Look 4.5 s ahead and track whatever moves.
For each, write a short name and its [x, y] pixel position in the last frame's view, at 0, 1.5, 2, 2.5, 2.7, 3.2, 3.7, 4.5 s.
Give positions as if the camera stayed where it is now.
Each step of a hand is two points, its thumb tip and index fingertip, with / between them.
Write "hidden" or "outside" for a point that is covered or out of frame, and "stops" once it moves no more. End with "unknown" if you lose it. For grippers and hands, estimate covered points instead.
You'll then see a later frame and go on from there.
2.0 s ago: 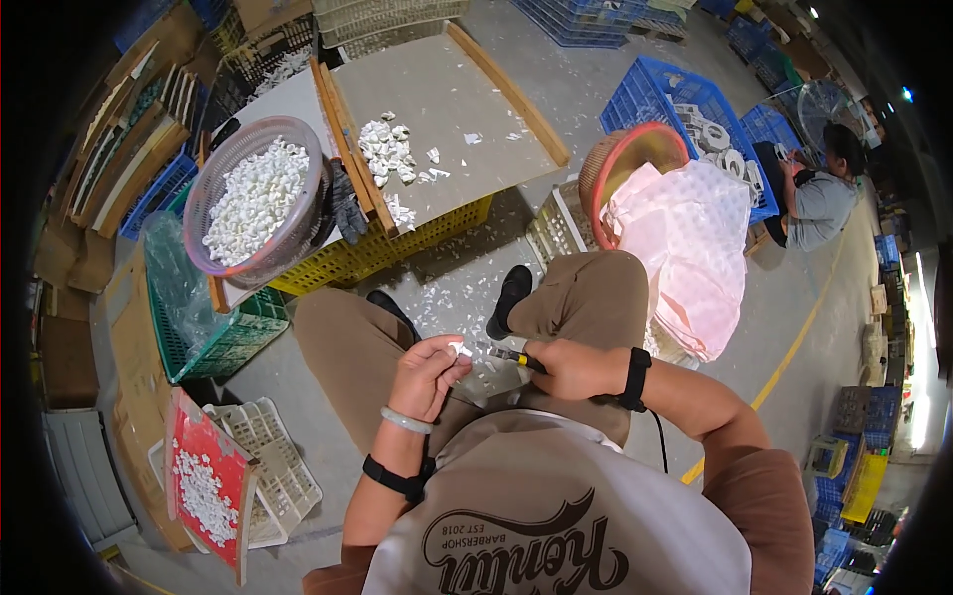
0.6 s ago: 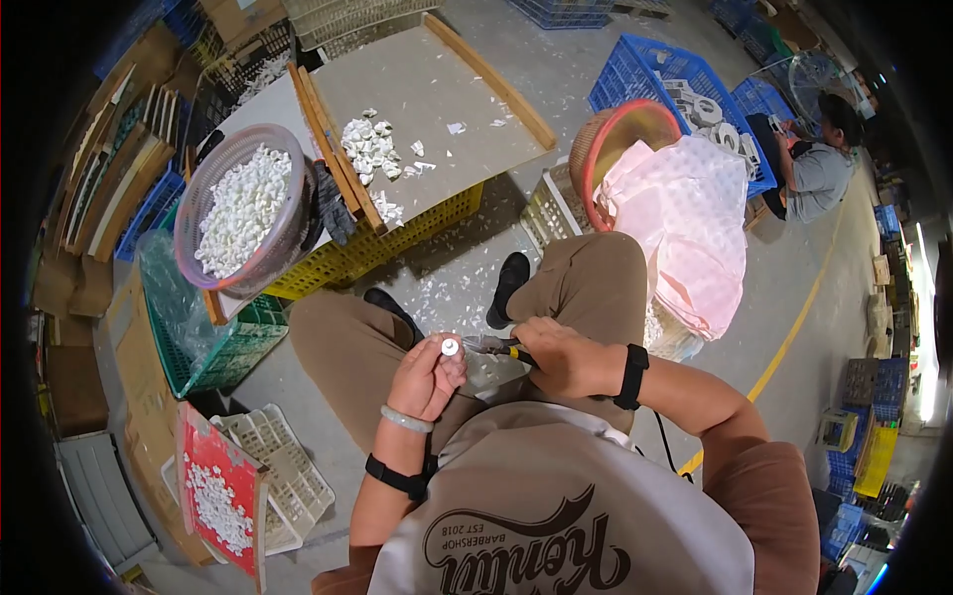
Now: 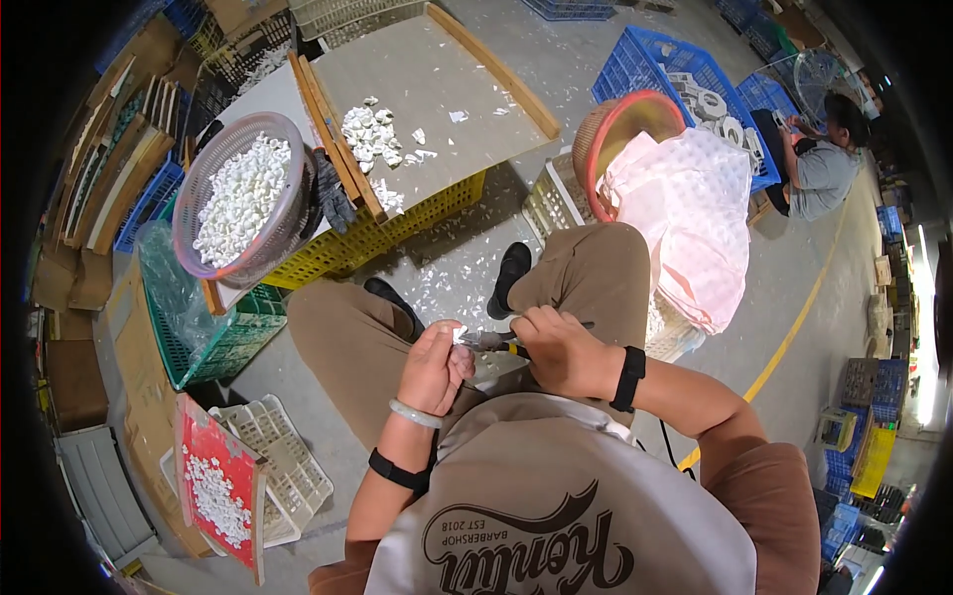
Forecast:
black and yellow cutting pliers: [503, 342] [514, 348] [508, 348] [513, 344] [511, 340] [506, 340] [507, 340] [519, 307]
small white plastic part: [459, 335] [464, 335] [462, 336] [454, 330] [456, 332] [456, 334] [458, 335] [360, 279]
left hand: [445, 325]/[461, 330] [454, 339]/[461, 325] [451, 337]/[457, 327] [444, 334]/[453, 321] [445, 333]/[456, 321] [449, 334]/[459, 324] [451, 335]/[461, 325] [354, 291]/[354, 279]
right hand: [540, 357]/[525, 337] [540, 372]/[535, 349] [532, 370]/[534, 350] [536, 364]/[534, 346] [541, 357]/[535, 336] [538, 353]/[529, 336] [538, 353]/[532, 332] [520, 330]/[523, 322]

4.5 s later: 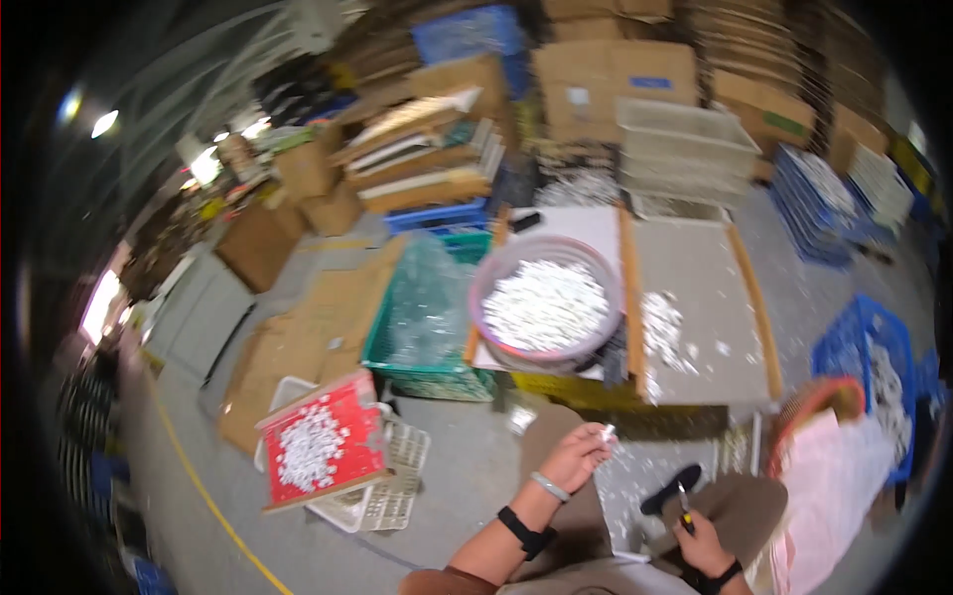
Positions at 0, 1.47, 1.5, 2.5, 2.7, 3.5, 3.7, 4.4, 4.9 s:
black and yellow cutting pliers: [685, 512] [688, 423] [686, 420] [662, 392] [665, 394] [661, 492] [673, 492] [660, 526] [663, 529]
small white plastic part: hidden hidden hidden hidden hidden [629, 452] [628, 467] [634, 492] [637, 499]
left hand: [598, 438]/[603, 429] [631, 472]/[639, 471] [631, 470]/[638, 470] [626, 462]/[632, 466] [624, 464]/[632, 467] [628, 449]/[636, 444] [622, 463]/[631, 456] [627, 488]/[635, 484] [629, 492]/[640, 491]
right hand: [676, 527]/[680, 523] [681, 447]/[678, 440] [680, 442]/[675, 436] [660, 397]/[653, 401] [661, 400]/[654, 406] [661, 515]/[653, 507] [668, 524]/[662, 512] [666, 550]/[660, 533] [669, 553]/[665, 537]

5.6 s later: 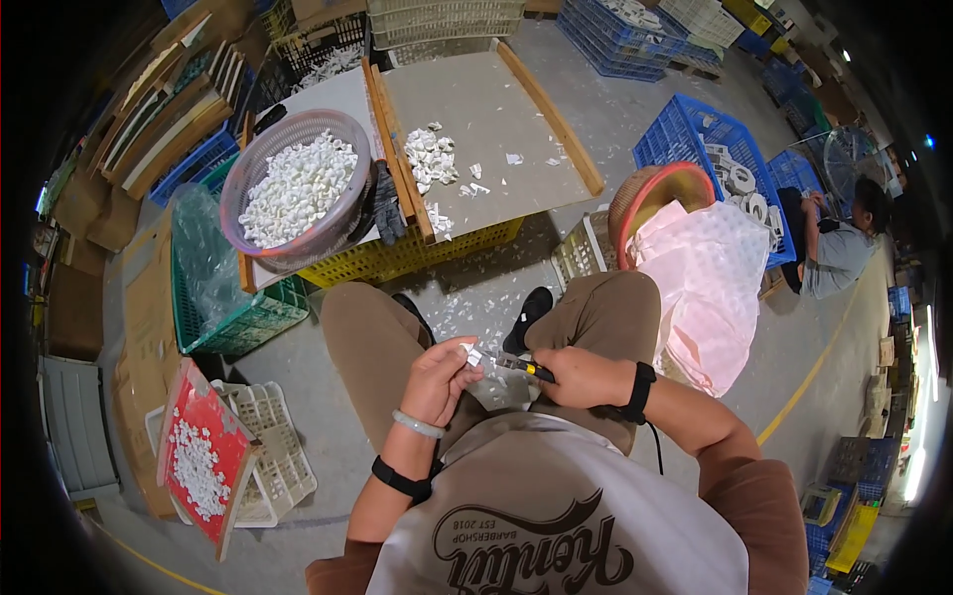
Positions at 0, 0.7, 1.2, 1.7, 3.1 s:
right hand: [545, 383]/[549, 372] [542, 377]/[540, 362] [544, 397]/[533, 390] [534, 398]/[524, 389] [548, 387]/[544, 373]

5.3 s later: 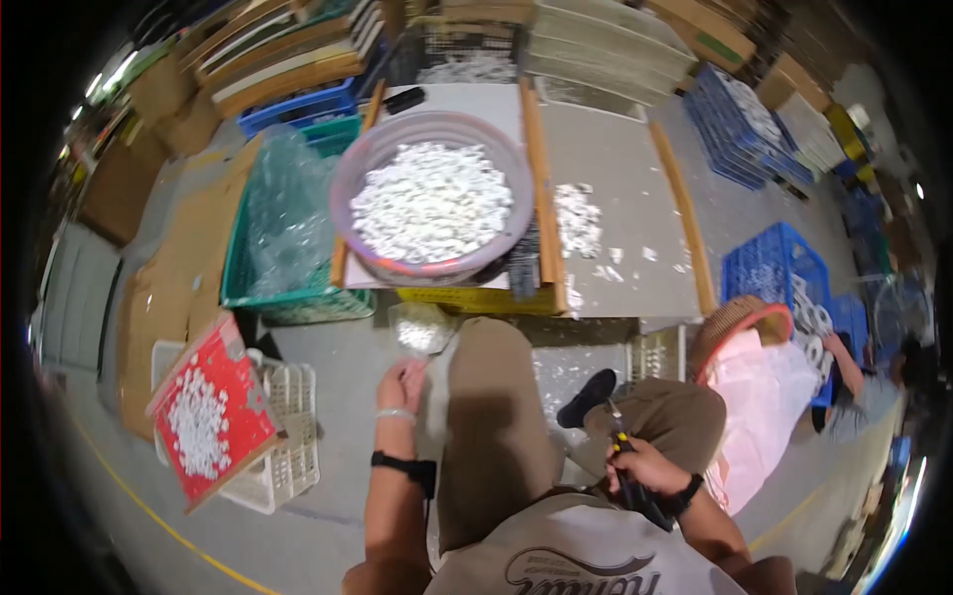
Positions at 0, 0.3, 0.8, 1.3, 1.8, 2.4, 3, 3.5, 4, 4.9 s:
black and yellow cutting pliers: [621, 440] [615, 358] [623, 255] [625, 316] [639, 413] [656, 449] [616, 473] [589, 464] [609, 439] [627, 446]
small white plastic part: [616, 254] [616, 254] [616, 256] [609, 312] [588, 427] [602, 450] [603, 449] [590, 453] [589, 437] [592, 439]
left hand: [399, 362]/[406, 357] [455, 388]/[466, 383] [538, 391]/[545, 393] [551, 366]/[561, 371] [571, 419]/[578, 410] [578, 437]/[593, 426] [581, 436]/[592, 429] [568, 438]/[575, 432] [565, 426]/[573, 417] [571, 428]/[578, 419]
right hand: [615, 464]/[610, 456] [604, 379]/[604, 380] [617, 272]/[611, 266] [624, 341]/[603, 320] [631, 448]/[622, 433] [643, 481]/[641, 472] [622, 501]/[613, 477] [604, 492]/[597, 475] [605, 471]/[601, 462] [613, 478]/[611, 468]

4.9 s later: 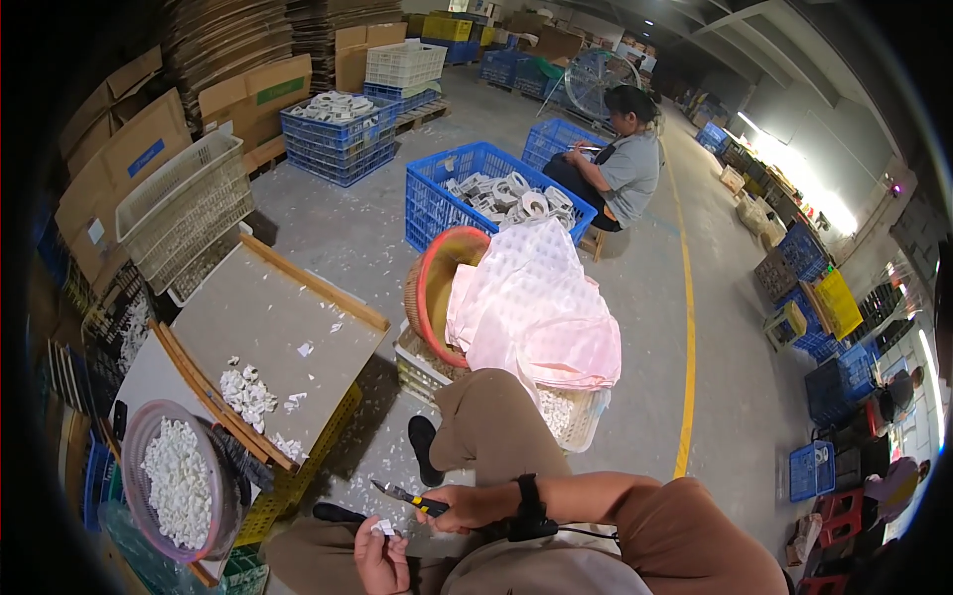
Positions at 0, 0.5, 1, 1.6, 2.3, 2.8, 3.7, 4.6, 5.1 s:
black and yellow cutting pliers: [415, 500] [412, 503] [440, 512] [445, 522] [445, 516] [445, 515] [441, 514] [448, 520] [451, 519]
left hand: [375, 529]/[374, 517] [374, 538]/[373, 524] [371, 532]/[374, 520] [381, 533]/[386, 525] [388, 535]/[390, 526] stops
right hand: [435, 529]/[428, 523] [434, 534]/[425, 529] [473, 524]/[455, 523] [476, 532]/[454, 525] [474, 518]/[460, 512] [474, 520]/[460, 513] [472, 517]/[459, 512] [476, 533]/[461, 526] [476, 529]/[466, 522]

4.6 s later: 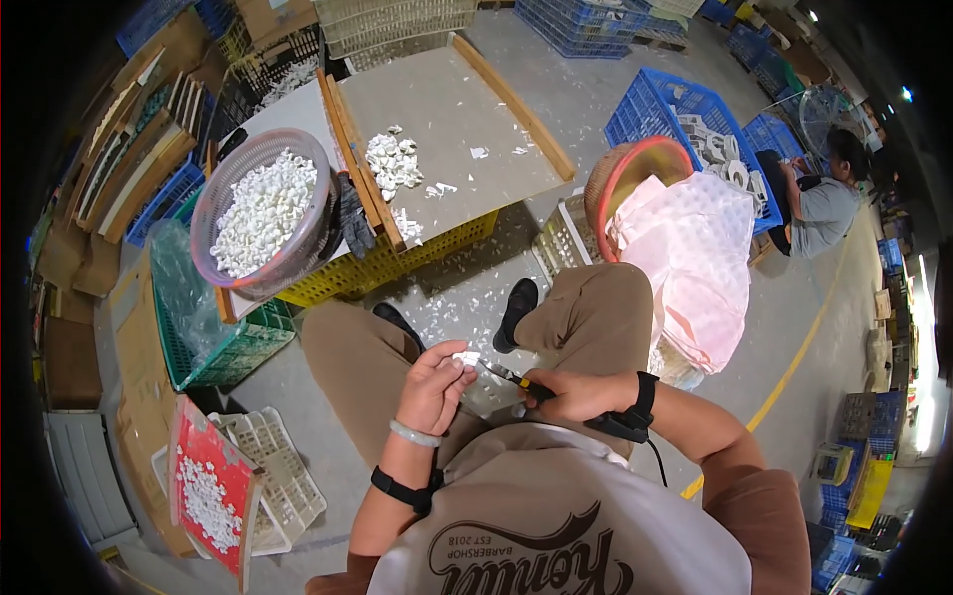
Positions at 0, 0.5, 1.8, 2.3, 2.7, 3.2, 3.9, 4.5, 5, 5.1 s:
right hand: [537, 410]/[524, 395] [540, 406]/[533, 393] [545, 395]/[538, 379] [551, 393]/[549, 381] [550, 390]/[547, 378] [551, 392]/[547, 377] [549, 397]/[543, 386] stops

